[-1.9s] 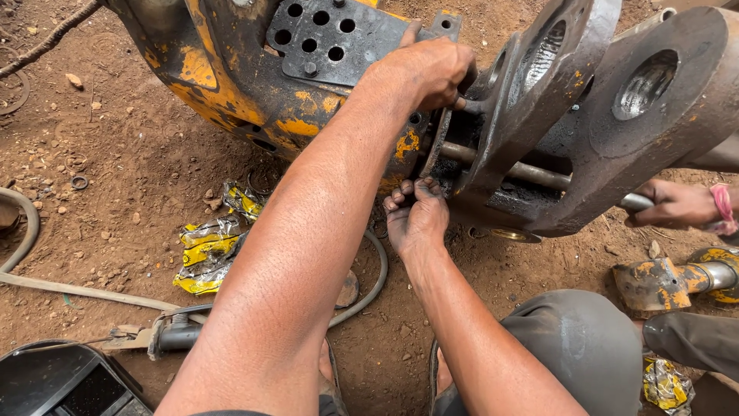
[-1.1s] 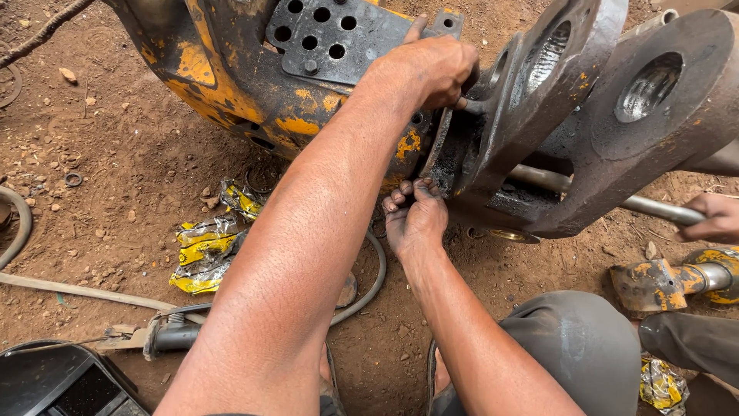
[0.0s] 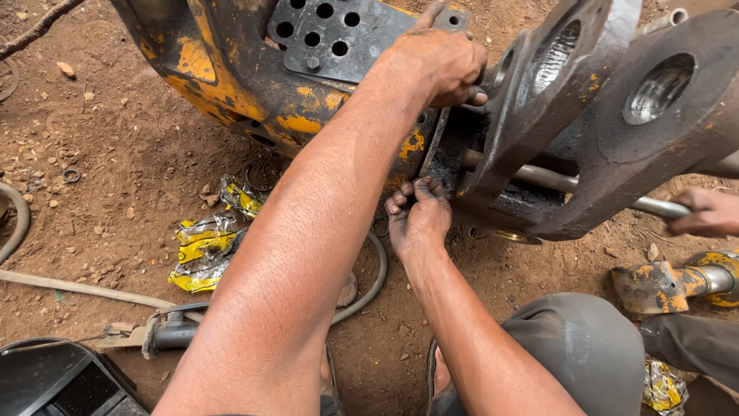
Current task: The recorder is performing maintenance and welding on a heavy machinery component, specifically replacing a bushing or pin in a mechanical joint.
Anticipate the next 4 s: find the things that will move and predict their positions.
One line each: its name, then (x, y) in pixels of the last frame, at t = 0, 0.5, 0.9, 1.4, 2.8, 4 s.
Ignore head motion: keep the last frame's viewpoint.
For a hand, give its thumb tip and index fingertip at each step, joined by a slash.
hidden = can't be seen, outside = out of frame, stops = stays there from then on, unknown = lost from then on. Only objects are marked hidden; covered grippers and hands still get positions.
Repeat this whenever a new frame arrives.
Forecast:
left hand: (481, 98)/(463, 76) (488, 98)/(468, 73) (487, 97)/(469, 71) (488, 96)/(469, 67) outside/(375, 12) (376, 64)/(344, 15)
right hand: (417, 180)/(422, 181) (420, 181)/(424, 183) (420, 183)/(422, 183) (418, 183)/(421, 182) (427, 280)/(435, 278) (538, 316)/(524, 296)

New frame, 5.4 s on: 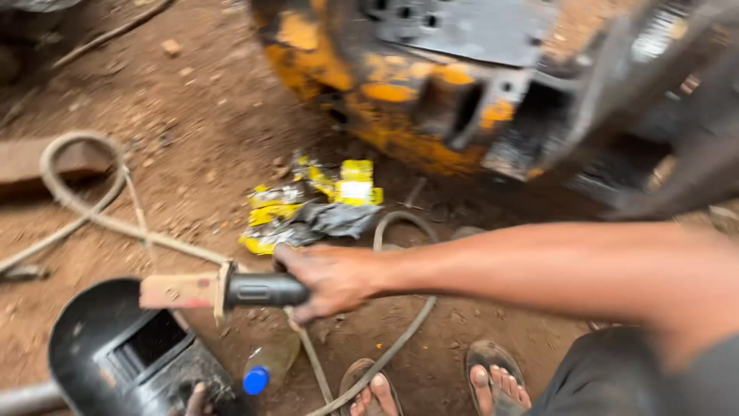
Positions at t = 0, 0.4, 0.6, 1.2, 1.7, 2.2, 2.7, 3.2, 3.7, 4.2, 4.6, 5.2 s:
black handheld welding shield: hidden (58, 283) (108, 115) (351, 59) (414, 115) (485, 157) (483, 155) (471, 148) (382, 88) (370, 85) (478, 151) (490, 160)
welding electrode holder with rod and cable: (225, 290) (510, 245) (559, 245) (537, 222) (532, 220) hidden hidden hidden (532, 226) stops
right hand: (305, 315)/(297, 268) (539, 314)/(521, 240) (553, 304)/(534, 248) (544, 249)/(525, 215) (543, 242)/(520, 207) (457, 266)/(454, 261) (485, 242)/(473, 244) (497, 234)/(502, 221) (515, 256)/(530, 220) (527, 240)/(526, 204) (509, 239)/(518, 206) (509, 246)/(516, 212)

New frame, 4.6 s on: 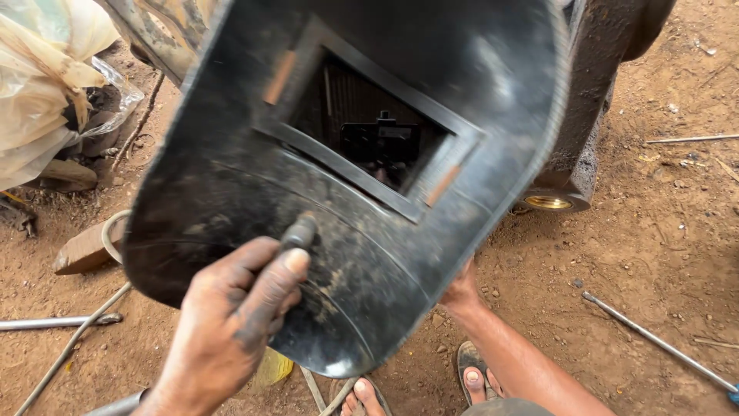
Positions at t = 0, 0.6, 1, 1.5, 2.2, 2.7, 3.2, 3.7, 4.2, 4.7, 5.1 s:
black handheld welding shield: (344, 179) (355, 184) (223, 160) (234, 161) (363, 188) (227, 155) (206, 157) (366, 186) (313, 175) (213, 159) (315, 173)
welding electrode holder with rod and cable: (445, 224) (448, 225) (451, 226) (443, 224) (445, 222) (446, 221) (440, 218) (450, 224) (459, 229) (441, 216) (441, 219)
left hand: (294, 257)/(304, 278) (305, 264)/(313, 286) (227, 226)/(246, 256) (229, 224)/(249, 257) (310, 267)/(317, 289) (237, 222)/(254, 253) (215, 223)/(237, 252) (311, 266)/(319, 287) (278, 250)/(291, 275) (218, 221)/(241, 251) (274, 249)/(287, 274)
right hand: (406, 254)/(431, 213) (408, 261)/(434, 219) (414, 264)/(444, 218) (407, 258)/(428, 218) (415, 251)/(434, 228) (407, 256)/(432, 220) (406, 250)/(428, 212) (410, 250)/(427, 232) (417, 257)/(435, 225) (408, 249)/(426, 216) (407, 248)/(428, 215)

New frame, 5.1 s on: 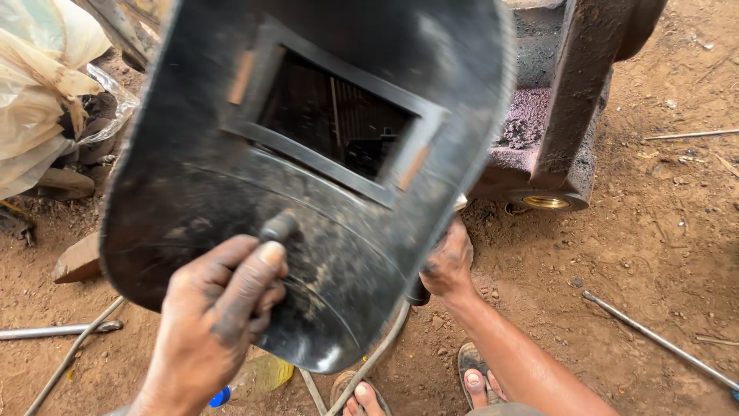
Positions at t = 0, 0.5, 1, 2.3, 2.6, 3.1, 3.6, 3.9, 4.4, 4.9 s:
black handheld welding shield: (306, 173) (325, 179) (204, 158) (207, 170) (229, 171) (238, 167) (254, 169) (325, 186) (342, 190) (299, 178)
welding electrode holder with rod and cable: (437, 217) (437, 221) (437, 225) (455, 273) (423, 264) (408, 244) (406, 238) (413, 238) (424, 238) (436, 237)
left hand: (267, 250)/(281, 275) (281, 254)/(289, 282) (210, 220)/(234, 251) (209, 230)/(231, 259) (219, 230)/(241, 258) (225, 230)/(247, 258) (237, 233)/(258, 259) (273, 260)/(282, 276) (289, 265)/(296, 280) (265, 251)/(278, 276)
right hand: (404, 247)/(426, 214) (420, 248)/(424, 232) (402, 261)/(423, 228) (422, 308)/(434, 269) (401, 301)/(418, 260) (388, 271)/(408, 244) (387, 261)/(402, 235) (388, 263)/(405, 238) (387, 264)/(403, 236) (397, 275)/(412, 242)

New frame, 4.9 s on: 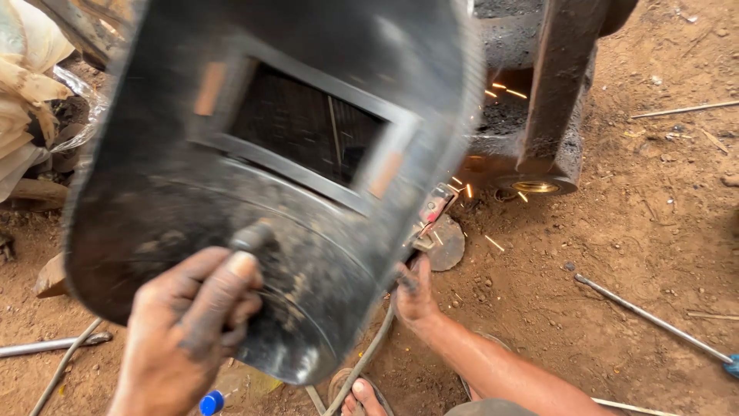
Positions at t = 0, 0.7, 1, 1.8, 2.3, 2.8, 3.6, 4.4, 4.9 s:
black handheld welding shield: (275, 183) (209, 174) (269, 183) (204, 177) (199, 173) (291, 187) (186, 177) (241, 175) (302, 187)
welding electrode holder with rod and cable: (425, 231) (400, 234) (400, 236) (402, 245) (399, 236) (400, 239) (403, 243) (397, 225) (399, 231)
left hand: (243, 263)/(259, 287) (205, 246)/(231, 273) (239, 262)/(257, 282) (210, 249)/(232, 276) (201, 241)/(226, 270) (256, 265)/(268, 287) (194, 237)/(219, 267) (222, 250)/(245, 278) (258, 270)/(270, 290)
right hand: (387, 274)/(402, 236) (384, 263)/(402, 235) (385, 258)/(404, 232) (382, 273)/(391, 238) (382, 266)/(400, 239) (390, 261)/(398, 236) (389, 275)/(403, 241) (380, 246)/(393, 220) (377, 255)/(382, 244)

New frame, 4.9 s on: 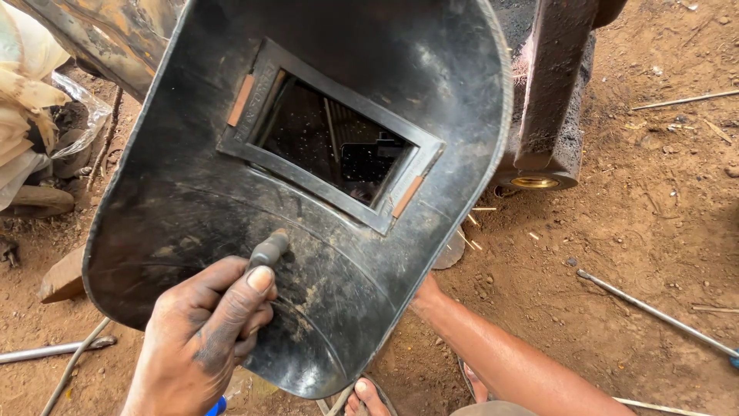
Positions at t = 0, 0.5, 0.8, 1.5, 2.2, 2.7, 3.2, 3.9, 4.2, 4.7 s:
black handheld welding shield: (298, 191) (178, 173) (188, 176) (222, 176) (291, 179) (150, 165) (169, 170) (201, 171) (276, 180) (303, 183)
left hand: (255, 275)/(268, 294) (194, 243)/(220, 270) (198, 245)/(227, 261) (215, 252)/(240, 276) (256, 265)/(269, 287) (164, 230)/(193, 255) (174, 235)/(206, 263) (196, 245)/(224, 269) (237, 264)/(253, 283) (258, 273)/(270, 283)
right hand: (376, 256)/(381, 245) (378, 263)/(392, 240) (377, 252)/(397, 234) (372, 246)/(390, 223) (410, 228)/(395, 232) (385, 281)/(403, 250) (378, 273)/(401, 244) (375, 268)/(398, 238) (379, 257)/(375, 250) (386, 255)/(380, 239)

